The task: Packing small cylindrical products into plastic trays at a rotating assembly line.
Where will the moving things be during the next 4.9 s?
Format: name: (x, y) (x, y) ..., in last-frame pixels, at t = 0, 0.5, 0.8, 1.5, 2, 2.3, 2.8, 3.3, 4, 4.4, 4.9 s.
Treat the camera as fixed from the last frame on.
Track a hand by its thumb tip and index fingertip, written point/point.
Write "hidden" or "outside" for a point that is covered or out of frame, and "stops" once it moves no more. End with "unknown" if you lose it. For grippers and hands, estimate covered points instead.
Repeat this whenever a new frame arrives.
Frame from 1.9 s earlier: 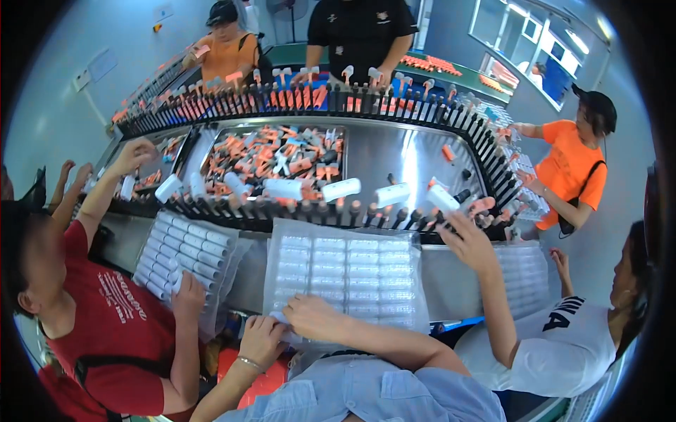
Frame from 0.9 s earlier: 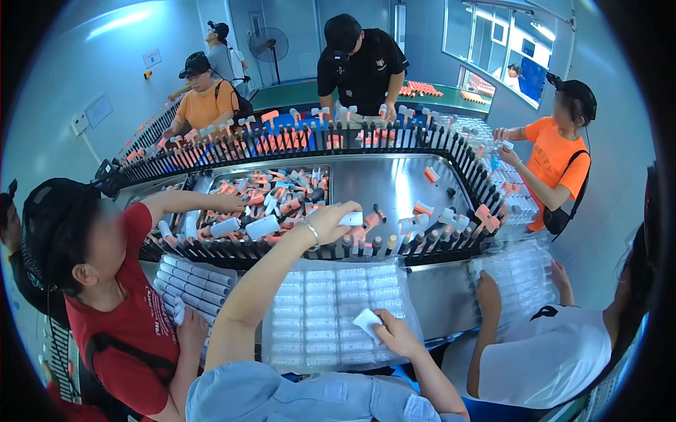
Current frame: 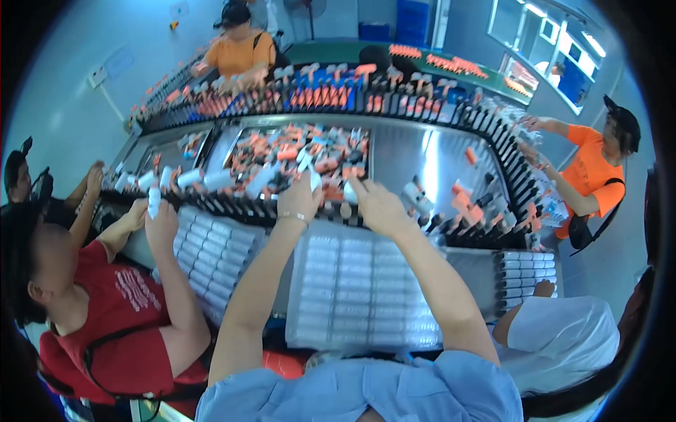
clear plastic tray: (361, 290) (372, 291) (370, 288) (395, 297) (538, 365) hidden hidden hidden hidden hidden hidden
white plastic shell: hidden hidden hidden hidden (333, 249) (337, 252) (306, 236) (298, 173) (334, 205) stops
white plastic shell: hidden hidden hidden hidden (422, 252) (422, 252) (422, 252) (419, 253) (455, 254) (401, 230) (338, 203)
white plastic shell: hidden hidden hidden hidden (423, 261) (423, 261) (423, 261) (423, 261) (423, 261) (408, 257) (389, 253)
left hand: (319, 190)/(307, 174) (303, 279)/(299, 272) (296, 276)/(294, 272) (292, 292)/(309, 280) (342, 280)/(343, 269) (343, 282)/(338, 273) (311, 239)/(299, 219) (312, 180)/(297, 188) (340, 283)/(341, 273) (342, 270)/(340, 259) (337, 255)/(338, 241)
right hand: (365, 204)/(355, 178) (443, 267)/(456, 260) (440, 284)/(440, 289) (470, 312)/(464, 304) outside outside (470, 335)/(473, 329) (414, 266)/(412, 260) (464, 244)/(463, 236) (387, 203)/(396, 193) (376, 257)/(382, 248)

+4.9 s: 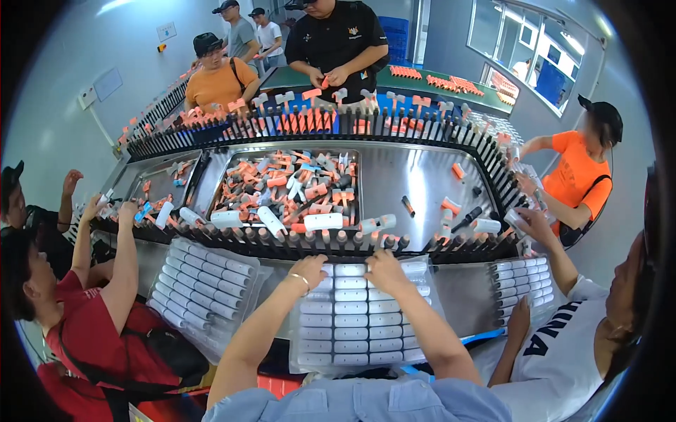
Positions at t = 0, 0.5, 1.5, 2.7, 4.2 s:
white plastic shell: (320, 270) (312, 226) (222, 213) hidden hidden
white plastic shell: (378, 270) (408, 266) (261, 215) (261, 215) hidden
white plastic shell: hidden (321, 292) (317, 290) (301, 211) hidden
white plastic shell: hidden hidden hidden (281, 282) (292, 217)
left hand: (325, 274)/(325, 260) (306, 218)/(289, 217) (231, 202)/(216, 203) (281, 277)/(275, 269) (366, 294)/(363, 284)
right hand: (365, 275)/(371, 266) (410, 252)/(413, 251) (309, 290)/(308, 273) (297, 220)/(306, 195) (342, 225)/(335, 211)

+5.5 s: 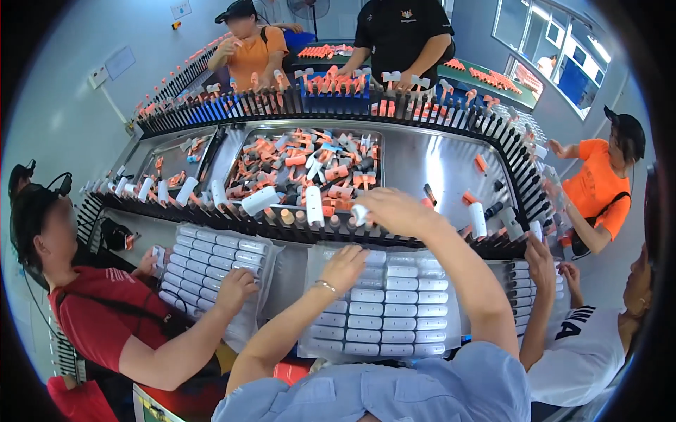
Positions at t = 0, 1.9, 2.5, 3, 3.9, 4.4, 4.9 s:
white plastic shell: (372, 257) (403, 212) (344, 210) (344, 210) hidden hidden hidden
white plastic shell: hidden (371, 292) (377, 281) (379, 199) (288, 189) (297, 198) hidden
white plastic shell: hidden (405, 292) (396, 280) (441, 287) (478, 230) (399, 202) (339, 208)
white plastic shell: hidden hidden hidden (401, 294) (401, 294) (404, 291) (377, 227)
left hand: (363, 266)/(367, 255) (385, 293)/(388, 286) (378, 286)/(374, 275) (387, 210)/(374, 191) (301, 194)/(283, 183) (401, 296)/(400, 289) (386, 242)/(381, 218)
right hand: (372, 218)/(360, 200) (422, 225)/(410, 203) (401, 287)/(404, 278) (444, 292)/(448, 281) (481, 233)/(487, 224) (389, 220)/(400, 190) (430, 284)/(431, 273)

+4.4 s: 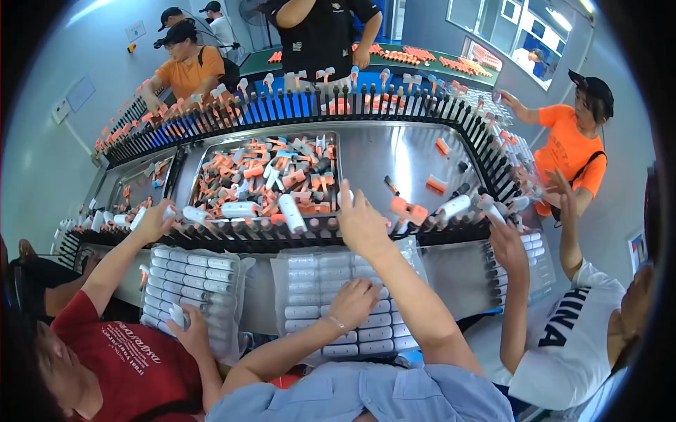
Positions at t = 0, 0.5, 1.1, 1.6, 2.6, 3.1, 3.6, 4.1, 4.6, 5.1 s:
white plastic shell: (346, 198) (281, 214) hidden hidden hidden hidden hidden hidden hidden hidden
white plastic shell: (372, 292) (326, 229) (272, 210) (217, 217) hidden hidden hidden hidden hidden hidden
white plastic shell: hidden (400, 275) (454, 247) (427, 203) hidden hidden hidden hidden hidden hidden
white plastic shell: hidden hidden hidden (341, 308) (408, 191) (359, 200) (297, 213) hidden hidden hidden
white plastic shell: hidden hidden hidden hidden (405, 285) (476, 228) (418, 222) (356, 217) hidden hidden
white plastic shell: hidden hidden hidden hidden hidden hidden (373, 304) (406, 235) (409, 205) (347, 216)
white plastic shell: hidden hidden hidden hidden hidden hidden (402, 300) (404, 297) (405, 286) (461, 215)
left hand: (369, 299)/(367, 291) (337, 244)/(327, 219) (279, 212)/(264, 195) (347, 316)/(346, 306) (423, 199)/(402, 191) (373, 214)/(359, 195) (375, 311)/(374, 301) (408, 246)/(403, 229) (410, 217)/(409, 202) (360, 265)/(358, 255)
right hand: (339, 219)/(346, 186) (401, 281)/(400, 269) (454, 252)/(459, 244) (428, 210)/(425, 194) (396, 293)/(399, 284) (471, 224)/(480, 215) (400, 203)/(411, 186) (404, 305)/(403, 296) (414, 295)/(415, 281) (455, 223)/(459, 205)

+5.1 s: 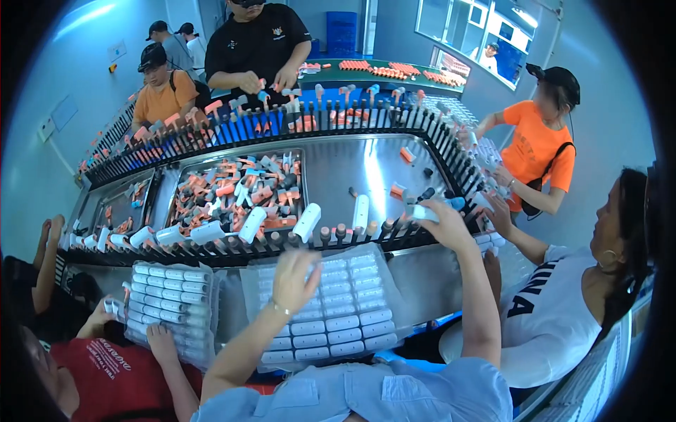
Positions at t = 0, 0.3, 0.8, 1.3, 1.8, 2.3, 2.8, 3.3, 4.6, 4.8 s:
white plastic shell: (425, 213) (385, 209) (327, 207) (325, 212) (310, 217) hidden hidden hidden hidden hidden
white plastic shell: hidden hidden hidden hidden (346, 322) (373, 267) (411, 201) (361, 215) hidden hidden
white plastic shell: hidden hidden hidden hidden hidden (381, 315) (427, 255) (402, 190) hidden hidden
left hand: (322, 269)/(318, 259) (327, 334)/(325, 324) (330, 335)/(327, 325) (333, 334)/(329, 327) (345, 330)/(339, 323) (376, 277)/(368, 258) (411, 212)/(404, 197) (350, 246)/(345, 227) (315, 337)/(312, 326) (315, 323)/(310, 313)
right hand: (419, 222)/(421, 204) (381, 218)/(381, 193) (328, 207)/(339, 195) (321, 222)/(325, 198) (312, 273)/(305, 252) (381, 320)/(378, 311) (435, 263)/(436, 248) (399, 196)/(410, 195) (345, 332)/(346, 325) (351, 342)/(352, 334)

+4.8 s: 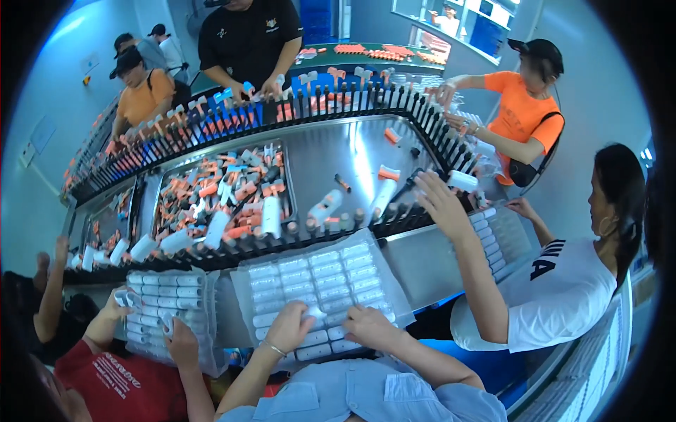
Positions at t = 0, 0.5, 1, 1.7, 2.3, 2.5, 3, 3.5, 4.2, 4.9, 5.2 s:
white plastic shell: (314, 314) (345, 278) (348, 288) (345, 290) (344, 289) (344, 290) (345, 288) (382, 238) (342, 198) (256, 225) (256, 225)
white plastic shell: (343, 330) (436, 234) (434, 167) (298, 213) (298, 213) (298, 213) (298, 213) hidden hidden hidden hidden
white plastic shell: hidden (390, 313) (390, 313) (387, 318) (445, 232) (426, 232) (411, 253) (411, 264) (379, 188) (311, 213) (311, 213)
white plastic shell: hidden hidden hidden hidden hidden hidden hidden (360, 339) (360, 339) (360, 339) (362, 322)
left hand: (310, 319)/(305, 309) (354, 286)/(346, 271) (359, 291)/(348, 280) (350, 286)/(345, 282) (351, 287)/(344, 281) (351, 288)/(342, 282) (351, 287)/(342, 281) (392, 236)/(381, 230) (348, 203)/(330, 199) (320, 334)/(317, 328) (332, 338)/(323, 329)
right hand: (349, 335)/(348, 328) (426, 243)/(431, 228) (411, 188)/(426, 170) (388, 322)/(386, 314) (440, 231)/(444, 222) (425, 236)/(430, 222) (407, 259)/(413, 243) (403, 270)/(409, 255) (376, 194)/(387, 188) (377, 337)/(375, 331) (367, 332)/(360, 312)

